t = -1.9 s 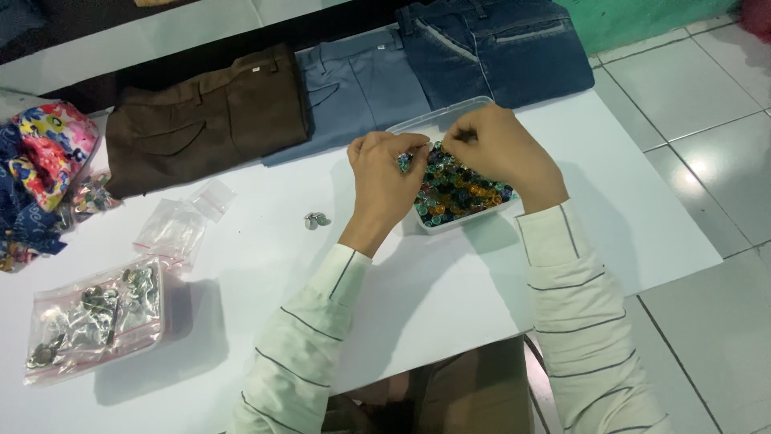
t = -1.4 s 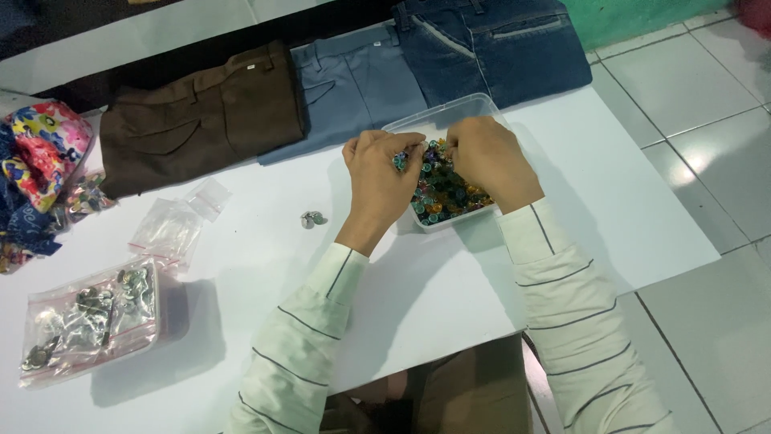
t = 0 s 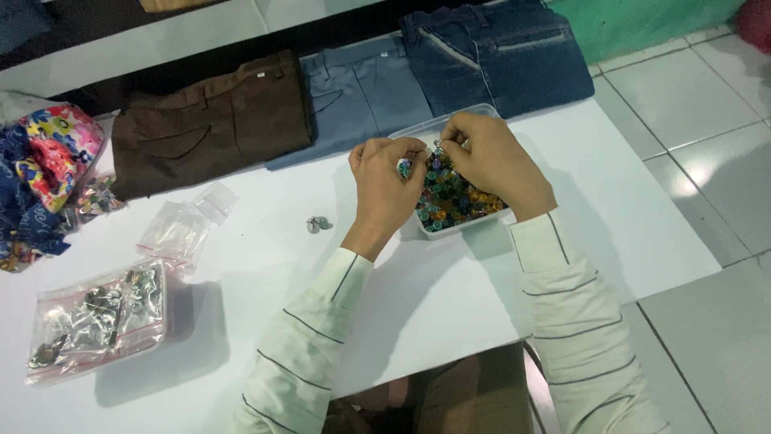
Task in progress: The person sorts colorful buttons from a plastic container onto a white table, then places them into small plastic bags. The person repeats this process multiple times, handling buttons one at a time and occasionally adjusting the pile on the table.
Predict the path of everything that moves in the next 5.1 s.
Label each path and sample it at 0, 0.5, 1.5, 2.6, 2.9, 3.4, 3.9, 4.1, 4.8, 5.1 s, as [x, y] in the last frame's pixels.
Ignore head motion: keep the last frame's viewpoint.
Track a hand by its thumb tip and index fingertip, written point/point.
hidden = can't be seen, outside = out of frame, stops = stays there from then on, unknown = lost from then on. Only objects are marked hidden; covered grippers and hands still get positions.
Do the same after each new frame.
silver metal button: hidden [425, 144] [376, 167] [310, 226] hidden hidden hidden hidden hidden hidden
silver metal button: [438, 146] [432, 146] [386, 159] [322, 222] [321, 226] hidden hidden hidden hidden hidden
left hand: [419, 159]/[426, 149] [419, 150]/[427, 145] [370, 167]/[374, 162] [302, 243]/[305, 231] [305, 241]/[309, 231] [294, 236]/[299, 220] [328, 227]/[323, 195] [406, 195]/[417, 179] [424, 161]/[425, 144] [411, 149]/[424, 134]
right hand: [448, 143]/[443, 140] [434, 144]/[431, 142] [392, 160]/[383, 152] [334, 223]/[328, 217] [332, 223]/[326, 222] [331, 220]/[321, 213] [339, 200]/[325, 165] [458, 157]/[454, 134] [469, 162]/[461, 157] [469, 167]/[463, 161]

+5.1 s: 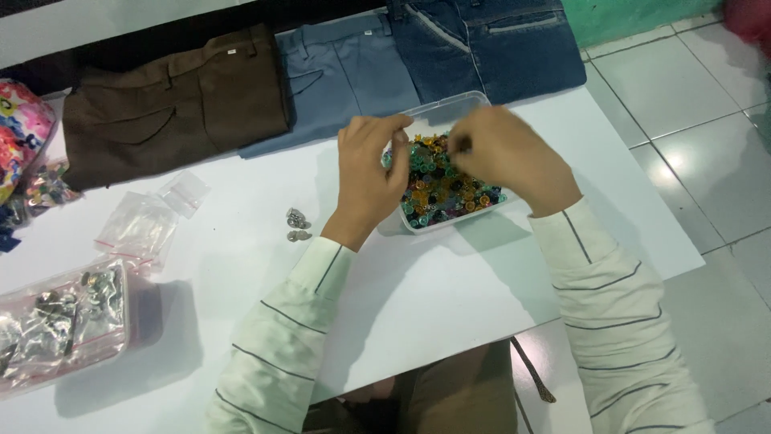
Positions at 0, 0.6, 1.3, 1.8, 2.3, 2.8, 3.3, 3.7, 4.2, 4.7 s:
left hand: [400, 138]/[414, 122] [391, 144]/[413, 131] [397, 143]/[413, 135] [396, 143]/[411, 134] [397, 144]/[411, 135] [400, 144]/[413, 136] [399, 145]/[412, 136] [402, 146]/[414, 136] [416, 145]/[419, 142] [414, 148]/[418, 144]
right hand: [460, 157]/[454, 151] [444, 188]/[437, 173] [421, 180]/[413, 168] [469, 149]/[459, 140] [454, 148]/[447, 144] [440, 176]/[427, 159] [436, 177]/[424, 165] [435, 149]/[429, 147] [465, 153]/[457, 155] [457, 166]/[444, 157]

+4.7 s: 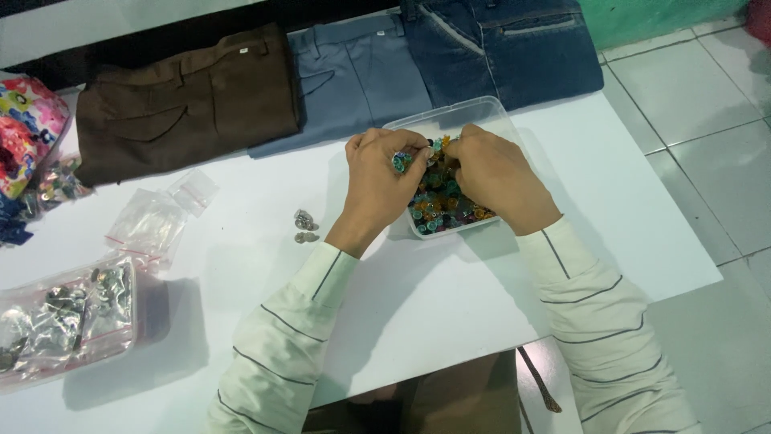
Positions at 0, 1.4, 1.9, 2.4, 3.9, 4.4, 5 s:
small clear zip bag: [193, 190] [193, 190] [193, 190] [193, 190] [193, 190] [193, 190] [247, 202]
silver metal button: [430, 151] [425, 137] [292, 221] [297, 248] hidden hidden hidden
silver metal button: hidden [433, 131] [309, 218] [304, 248] hidden hidden hidden
small pile of silver buttons: [306, 225] [306, 225] [306, 225] [306, 225] [296, 242] [293, 243] [294, 250]
left hand: [425, 152]/[429, 148] [421, 140]/[429, 136] [287, 223]/[291, 221] [295, 256]/[298, 253] [293, 255]/[292, 223] [305, 258]/[300, 221] [216, 212]/[218, 206]
right hand: [468, 170]/[454, 161] [441, 133]/[429, 127] [322, 221]/[306, 220] [313, 250]/[315, 247] [323, 237]/[310, 218] [310, 261]/[298, 221] [326, 245]/[311, 208]

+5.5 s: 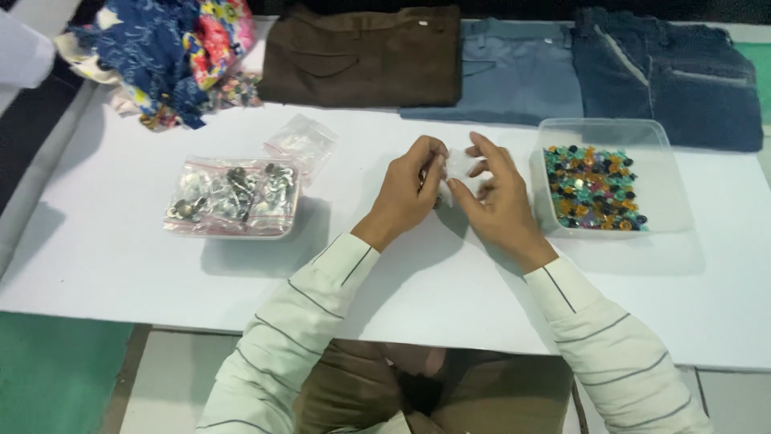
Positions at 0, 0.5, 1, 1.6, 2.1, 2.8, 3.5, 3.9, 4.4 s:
small clear zip bag: [448, 172] [469, 162] [465, 146] [458, 154] [456, 164] [452, 158] [422, 160] [435, 146] [436, 146]
left hand: [439, 161]/[446, 157] [465, 176]/[456, 165] [447, 160]/[447, 165] [451, 162]/[453, 161] [460, 174]/[456, 182] [455, 179]/[455, 167] [428, 167]/[427, 144] [443, 171]/[442, 122] [443, 169]/[436, 126]
right hand: [452, 182]/[471, 136] [479, 160]/[474, 159] [475, 163]/[491, 133] [453, 181]/[464, 159] [459, 180]/[458, 177] [463, 175]/[469, 172] [447, 160]/[440, 154] [453, 145]/[450, 145] [448, 148]/[446, 148]

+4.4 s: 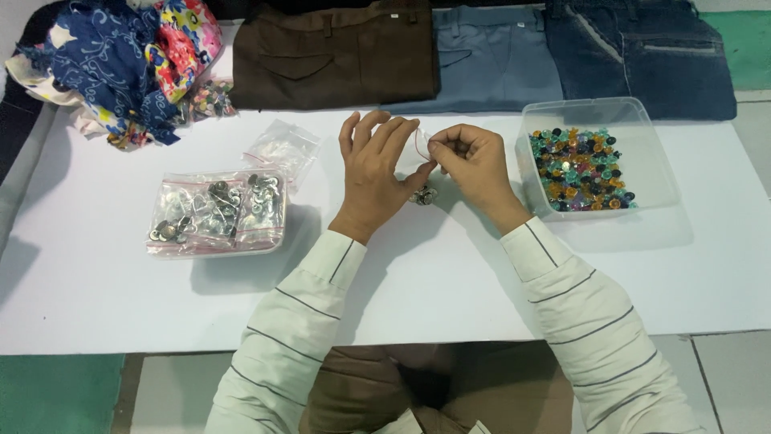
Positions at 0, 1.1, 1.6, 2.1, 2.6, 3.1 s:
small clear zip bag: [420, 142] [404, 141] [404, 143] [416, 154] [398, 139] [401, 145]
silver metal button: hidden [414, 179] [423, 172] [421, 144] [388, 132] hidden
left hand: [429, 164]/[418, 122] [417, 156]/[399, 121] [417, 159]/[397, 126] [429, 170]/[413, 136] [413, 154]/[393, 124] [418, 157]/[397, 127]
right hand: [432, 143]/[430, 143] [417, 185]/[418, 177] [427, 179]/[422, 174] [429, 145]/[426, 142] [426, 176]/[410, 158] [437, 170]/[435, 167]

